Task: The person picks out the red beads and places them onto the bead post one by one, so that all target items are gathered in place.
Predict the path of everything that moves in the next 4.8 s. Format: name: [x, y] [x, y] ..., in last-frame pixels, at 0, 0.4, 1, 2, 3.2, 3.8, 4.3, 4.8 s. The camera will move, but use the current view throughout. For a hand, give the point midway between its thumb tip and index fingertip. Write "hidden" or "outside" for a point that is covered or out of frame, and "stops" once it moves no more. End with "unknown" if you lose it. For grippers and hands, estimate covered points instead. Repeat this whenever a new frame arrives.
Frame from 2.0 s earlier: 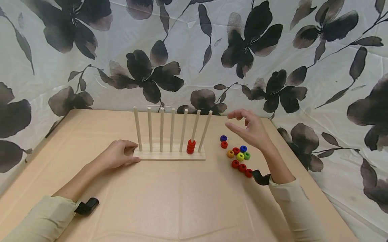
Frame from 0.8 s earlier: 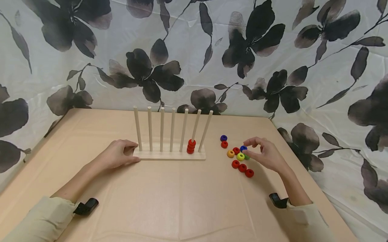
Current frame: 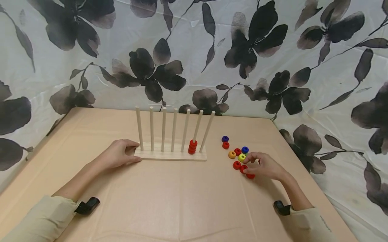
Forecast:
red wooden bead: [243, 169] [244, 168] [244, 168] [242, 156] [235, 136] [231, 129] [227, 122] [220, 115]
right hand: [244, 168] [243, 170] [243, 170] [242, 158] [234, 138] [230, 130] [227, 123] [221, 117]

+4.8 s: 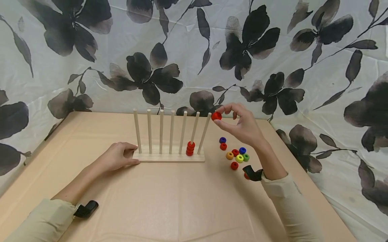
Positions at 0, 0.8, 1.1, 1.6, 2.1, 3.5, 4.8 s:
red wooden bead: [216, 116] [204, 111] [200, 111] [192, 140] stops
right hand: [217, 118] [203, 112] [199, 112] [197, 114] [202, 115] [223, 136] [234, 156]

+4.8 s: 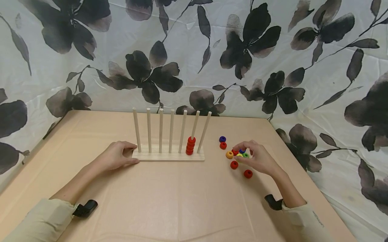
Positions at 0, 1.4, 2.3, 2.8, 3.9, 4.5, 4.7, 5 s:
red wooden bead: [234, 165] [234, 165] [233, 164] [226, 162] [225, 161] [230, 150] [229, 147] [229, 143]
right hand: [234, 156] [234, 166] [233, 167] [233, 166] [223, 164] [228, 152] [228, 150] [228, 146]

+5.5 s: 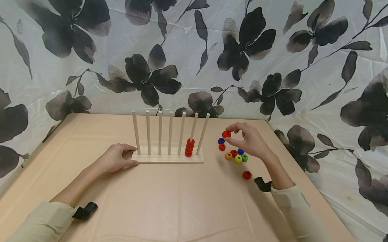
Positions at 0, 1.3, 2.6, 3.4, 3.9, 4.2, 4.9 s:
red wooden bead: [227, 134] [212, 113] [191, 138] stops
right hand: [225, 136] [212, 115] [198, 116] [221, 120] [227, 132] [228, 143] [235, 161]

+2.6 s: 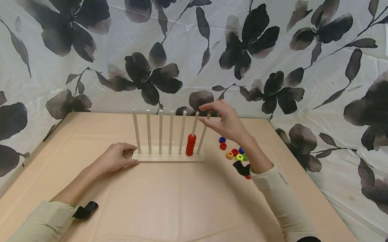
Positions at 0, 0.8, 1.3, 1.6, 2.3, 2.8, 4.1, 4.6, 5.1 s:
red wooden bead: [248, 177] [248, 177] [248, 177] [248, 177] [248, 177] [248, 177] [248, 174] [247, 171] [245, 162]
right hand: [199, 115] [222, 120] [228, 132] [230, 143] [236, 161] [240, 167] [245, 176] [244, 173] [243, 166]

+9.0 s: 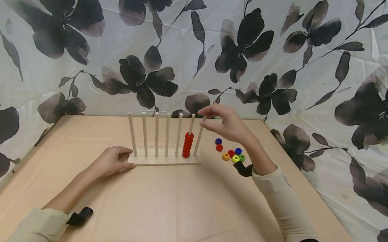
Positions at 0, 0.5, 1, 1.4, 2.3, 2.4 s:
right hand: [199, 120] [211, 127] [217, 133] [221, 137] [229, 148] [230, 149]

